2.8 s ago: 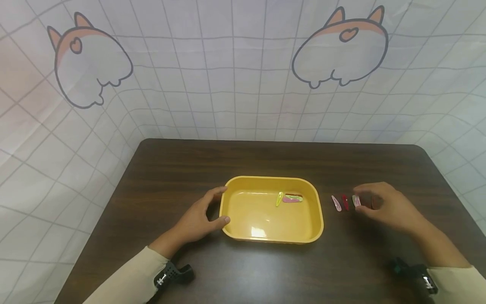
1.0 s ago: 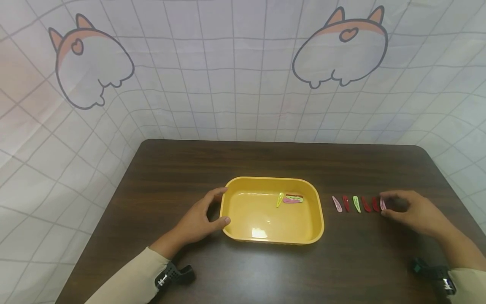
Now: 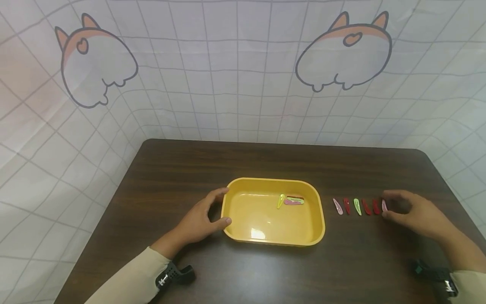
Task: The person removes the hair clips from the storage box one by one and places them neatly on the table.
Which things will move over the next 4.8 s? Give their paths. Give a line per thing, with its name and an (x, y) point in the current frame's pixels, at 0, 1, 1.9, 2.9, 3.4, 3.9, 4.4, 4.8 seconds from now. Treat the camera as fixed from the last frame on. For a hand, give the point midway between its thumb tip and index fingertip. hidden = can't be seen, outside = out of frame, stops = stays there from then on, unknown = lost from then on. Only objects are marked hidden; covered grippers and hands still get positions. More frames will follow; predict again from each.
right hand: (375, 201) (328, 191) (291, 200) (279, 201) (277, 205) (277, 208) (276, 204) (276, 204)

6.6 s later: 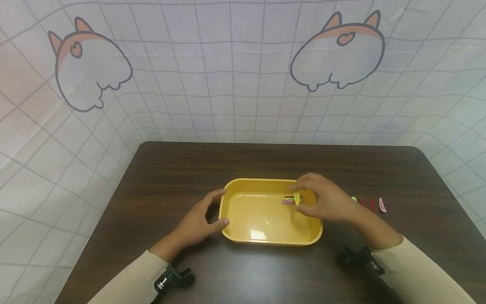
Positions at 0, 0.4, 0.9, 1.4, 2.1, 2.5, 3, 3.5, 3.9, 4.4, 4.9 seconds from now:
yellow hair clip: (297, 198) (307, 197) (324, 200) (332, 208) (338, 220) (341, 224) (341, 225) (342, 226) stops
right hand: (291, 199) (301, 198) (316, 201) (325, 207) (332, 219) (335, 223) (336, 224) (336, 225) (338, 218) (325, 203) (309, 201)

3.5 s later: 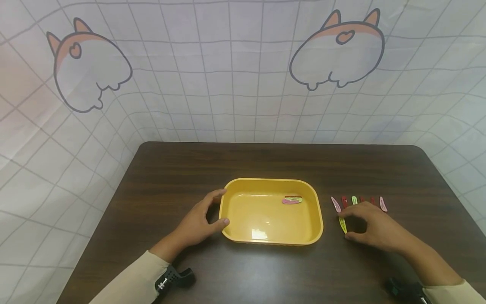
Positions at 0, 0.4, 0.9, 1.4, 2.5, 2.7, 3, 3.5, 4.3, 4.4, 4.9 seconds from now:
magenta pink hair clip: (289, 202) (289, 202) (289, 202) (289, 202) (289, 202) (289, 202) hidden hidden hidden hidden (281, 208)
right hand: (337, 224) (338, 217) (326, 202) (309, 201) (284, 206) (282, 206) (280, 206) (278, 205) (275, 208) (274, 210) (279, 206)

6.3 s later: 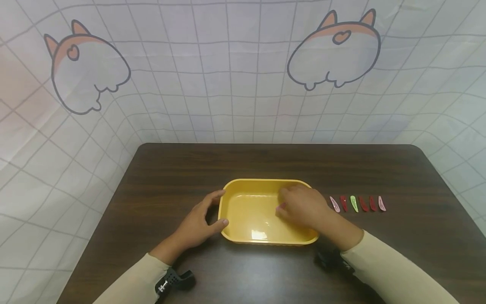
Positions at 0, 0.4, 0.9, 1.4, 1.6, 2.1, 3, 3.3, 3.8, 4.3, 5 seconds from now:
magenta pink hair clip: (283, 206) hidden hidden hidden hidden hidden hidden hidden hidden (283, 207) (301, 203)
right hand: (280, 204) (279, 204) (280, 205) (279, 204) (278, 204) (279, 204) (273, 201) (274, 201) (276, 203) (280, 206) (296, 203)

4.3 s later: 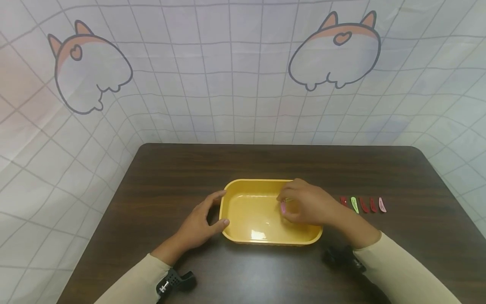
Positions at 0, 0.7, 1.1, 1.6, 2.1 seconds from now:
magenta pink hair clip: (283, 208) (301, 204) (316, 203) (326, 205) hidden
right hand: (280, 206) (296, 203) (310, 201) (321, 203) unknown

